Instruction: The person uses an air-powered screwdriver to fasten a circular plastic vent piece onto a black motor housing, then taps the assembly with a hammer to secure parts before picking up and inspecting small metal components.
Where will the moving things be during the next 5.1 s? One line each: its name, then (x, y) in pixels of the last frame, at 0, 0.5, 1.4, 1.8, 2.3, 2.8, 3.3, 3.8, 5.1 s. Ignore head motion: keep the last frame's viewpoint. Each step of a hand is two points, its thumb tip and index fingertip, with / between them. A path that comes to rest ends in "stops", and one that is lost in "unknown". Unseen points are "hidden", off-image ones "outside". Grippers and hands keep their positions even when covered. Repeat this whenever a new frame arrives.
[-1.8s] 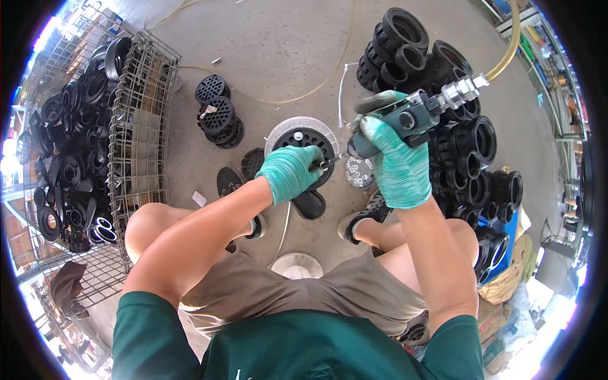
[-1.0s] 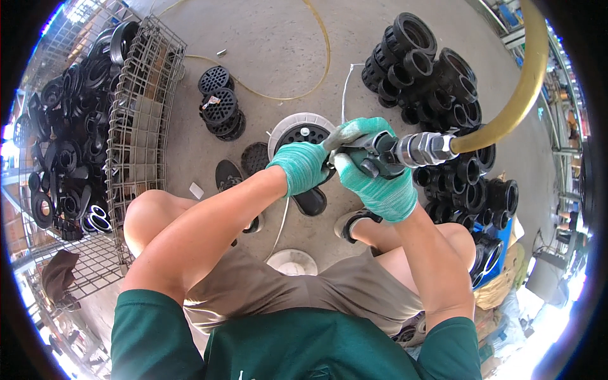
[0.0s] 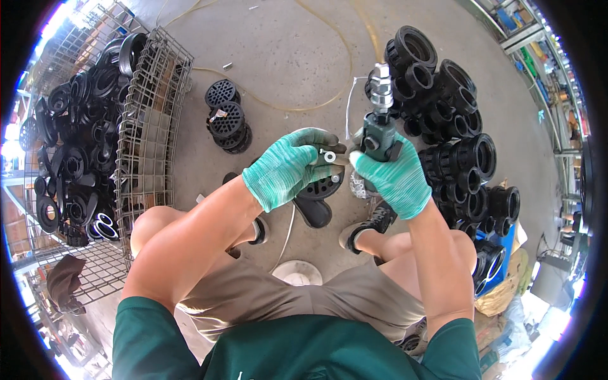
pneumatic screwdriver with air hose: (379, 136) (364, 146) (368, 142) (366, 146) (361, 151) (351, 154) (355, 149) (359, 141) (391, 126)
silver screw with washer: (330, 157) (328, 161) (333, 163) (332, 162) (335, 170) (333, 172) (333, 166) (333, 161) (298, 159)
left hand: (322, 153)/(336, 141) (324, 141)/(334, 139) (332, 154)/(339, 146) (331, 160)/(340, 138) (334, 172)/(343, 145) (331, 175)/(346, 140) (326, 165)/(334, 145) (335, 163)/(335, 142) (294, 161)/(297, 143)
right hand: (353, 155)/(355, 139) (343, 165)/(346, 143) (344, 160)/(351, 141) (345, 165)/(349, 144) (343, 175)/(342, 145) (340, 174)/(346, 149) (339, 170)/(344, 150) (337, 161)/(342, 144) (385, 103)/(380, 98)

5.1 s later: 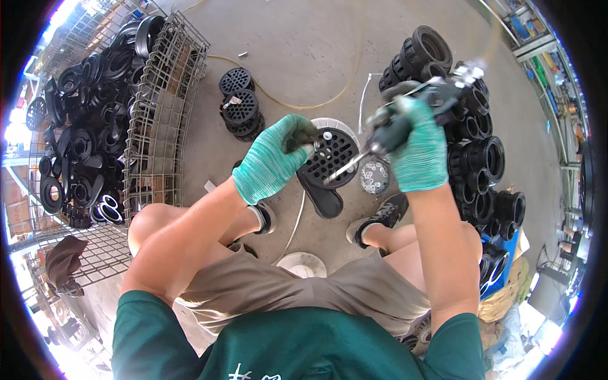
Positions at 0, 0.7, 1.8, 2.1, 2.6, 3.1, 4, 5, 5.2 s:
pneumatic screwdriver with air hose: (410, 118) (422, 106) (388, 124) (382, 127) (376, 132) (338, 152) (332, 157) (394, 102) (387, 97)
black perforated round vent piece: (330, 159) (330, 159) (330, 159) (330, 159) (330, 159) (301, 176) (295, 177) (315, 165) (318, 163)
silver screw with washer: (315, 146) (314, 149) (310, 167) (310, 167) (311, 168) hidden hidden (315, 168) (316, 168)
left hand: (312, 148)/(315, 130) (311, 151)/(311, 139) (307, 172)/(313, 157) (307, 171)/(315, 160) (305, 168)/(317, 158) (320, 163)/(328, 126) (326, 169)/(333, 130) (315, 181)/(324, 137) (315, 181)/(322, 131)
right hand: (406, 95)/(401, 90) (434, 77)/(422, 78) (367, 117)/(373, 100) (359, 126)/(365, 105) (345, 132)/(353, 108) (302, 167)/(301, 142) (301, 178)/(296, 156) (356, 101)/(360, 77) (355, 96)/(358, 78)

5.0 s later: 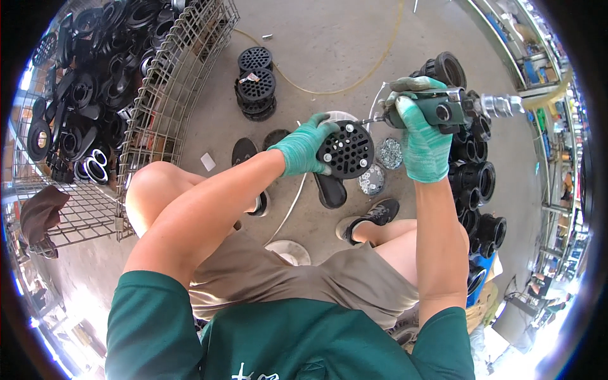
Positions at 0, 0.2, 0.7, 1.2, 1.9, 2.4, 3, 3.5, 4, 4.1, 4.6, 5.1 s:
pneumatic screwdriver with air hose: (432, 109) (420, 105) (401, 109) (399, 104) (422, 103) (425, 147) (419, 158) (418, 156) (417, 158) (415, 155) (387, 137) (373, 148)
right hand: (401, 100)/(408, 82) (393, 96)/(398, 82) (366, 107)/(373, 95) (366, 105)/(372, 92) (389, 99)/(394, 82) (394, 145)/(403, 125) (382, 157)/(393, 142) (384, 156)/(393, 141) (383, 158)/(391, 142) (382, 156)/(389, 138) (349, 139)/(359, 115) (335, 153)/(340, 133)

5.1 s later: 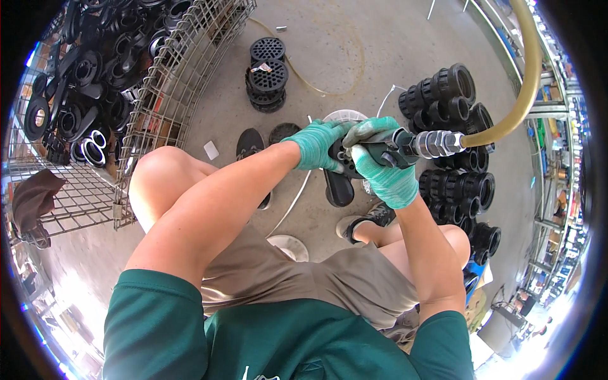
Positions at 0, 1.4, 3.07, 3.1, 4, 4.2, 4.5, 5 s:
pneumatic screwdriver with air hose: (391, 151) (424, 108) (456, 151) (454, 151) (446, 152) (436, 149) (424, 157) (425, 158)
left hand: (337, 167)/(358, 127) (337, 170)/(349, 133) (355, 129)/(361, 122) (357, 129)/(362, 122) (358, 135)/(361, 123) (360, 160)/(375, 132) stops
right hand: (353, 152)/(362, 133) (390, 103)/(398, 92) (429, 145)/(439, 124) (425, 145)/(436, 124) (416, 147)/(428, 125) (406, 146)/(418, 126) (393, 155)/(397, 140) (392, 156)/(400, 139)

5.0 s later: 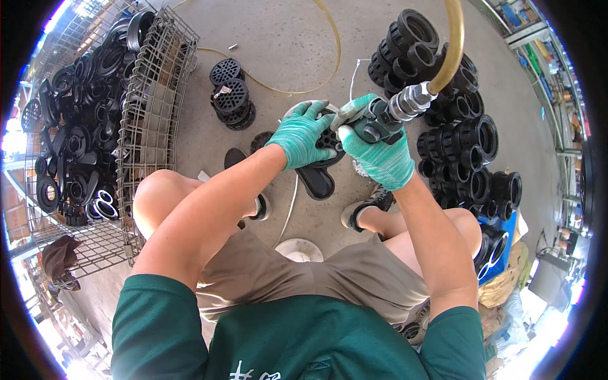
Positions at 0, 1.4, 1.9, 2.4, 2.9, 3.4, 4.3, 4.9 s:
pneumatic screwdriver with air hose: (378, 123) (376, 123) (373, 125) (377, 122) (412, 99) (401, 109) (377, 126) (380, 125)
left hand: (332, 151)/(335, 114) (332, 151)/(335, 114) (332, 149)/(335, 105) (334, 150)/(335, 113) (332, 154)/(340, 138) (334, 152)/(340, 130) stops
right hand: (339, 135)/(342, 114) (338, 134)/(340, 115) (339, 136)/(340, 118) (343, 133)/(343, 115) (375, 102)/(380, 79) (362, 115)/(369, 91) (342, 135)/(346, 115) (348, 132)/(350, 114)

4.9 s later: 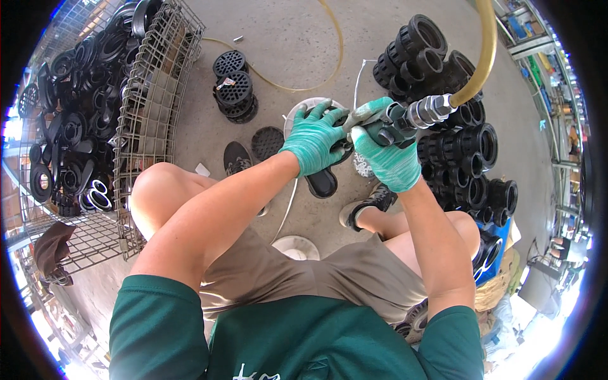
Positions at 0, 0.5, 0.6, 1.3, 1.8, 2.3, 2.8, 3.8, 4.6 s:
pneumatic screwdriver with air hose: (390, 127) (390, 126) (388, 125) (386, 125) (388, 126) (389, 125) (442, 107) (429, 101) (366, 139)
left hand: (344, 149)/(349, 129) (344, 148)/(350, 130) (342, 150)/(347, 131) (349, 151)/(350, 130) (349, 153)/(352, 127) (348, 153)/(354, 129) (338, 151)/(342, 142) (339, 150)/(344, 136) (326, 119)/(325, 107)
right hand: (358, 132)/(361, 114) (351, 132)/(358, 113) (348, 133)/(355, 112) (348, 132)/(352, 111) (349, 135)/(356, 113) (349, 132)/(353, 112) (409, 107)/(414, 82) (403, 106)/(406, 84) (356, 141)/(363, 135)

